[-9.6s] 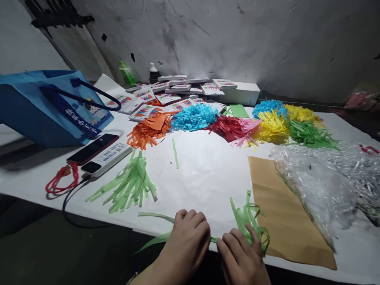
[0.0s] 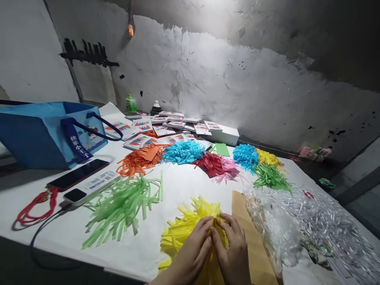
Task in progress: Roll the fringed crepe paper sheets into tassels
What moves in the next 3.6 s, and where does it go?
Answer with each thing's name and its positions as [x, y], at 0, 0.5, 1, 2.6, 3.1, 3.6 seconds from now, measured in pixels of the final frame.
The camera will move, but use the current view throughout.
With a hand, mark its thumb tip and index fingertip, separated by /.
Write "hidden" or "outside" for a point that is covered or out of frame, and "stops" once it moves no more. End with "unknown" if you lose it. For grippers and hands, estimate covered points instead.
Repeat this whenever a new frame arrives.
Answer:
stack of yellow fringed paper: [199, 230] [196, 229] [204, 242] hidden [251, 165] [252, 169]
left hand: [212, 236]/[219, 221] [214, 235]/[218, 224] [209, 228]/[215, 218] unknown
right hand: [216, 230]/[215, 223] [217, 230]/[219, 240] [225, 223]/[218, 225] unknown

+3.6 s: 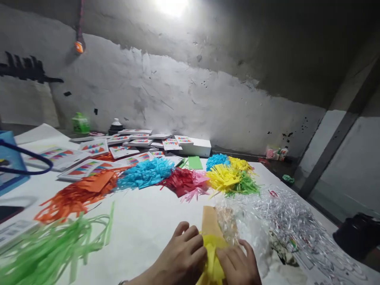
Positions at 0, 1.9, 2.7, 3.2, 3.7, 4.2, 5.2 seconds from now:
yellow fringed paper sheet: [213, 257] outside outside outside outside outside outside
left hand: [203, 255]/[200, 266] outside outside outside/[116, 284] outside outside outside
right hand: [228, 259]/[216, 251] outside outside/[252, 278] outside outside outside outside

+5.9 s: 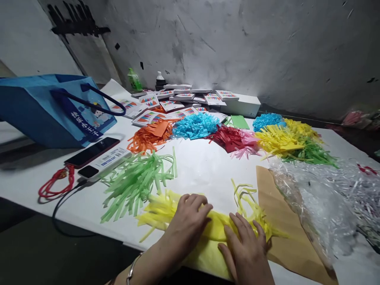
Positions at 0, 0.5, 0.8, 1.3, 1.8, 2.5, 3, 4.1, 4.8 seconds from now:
yellow fringed paper sheet: [217, 228] [221, 231] [216, 225] [209, 226] [214, 239] [214, 231] [215, 240] [211, 241] [217, 240]
left hand: [207, 218]/[210, 216] [210, 228]/[211, 231] [210, 228]/[211, 235] [184, 214]/[190, 203] [205, 240]/[204, 244] [208, 229]/[208, 227] [205, 234]/[203, 244] [207, 232]/[205, 244] [214, 241]/[209, 243]
right hand: [221, 240]/[223, 229] [273, 234]/[274, 224] [227, 248]/[215, 232] [231, 244]/[221, 232] [233, 248]/[223, 246] [221, 237]/[215, 238] [235, 248]/[225, 245] [223, 243]/[217, 250] [229, 241]/[223, 248]

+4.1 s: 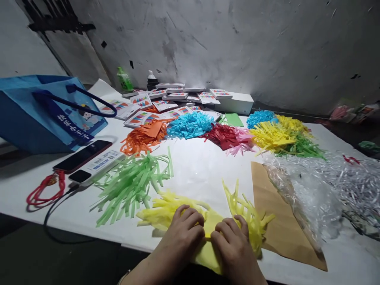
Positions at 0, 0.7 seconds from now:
left hand: [205, 228]/[203, 239] [212, 236]/[207, 238]

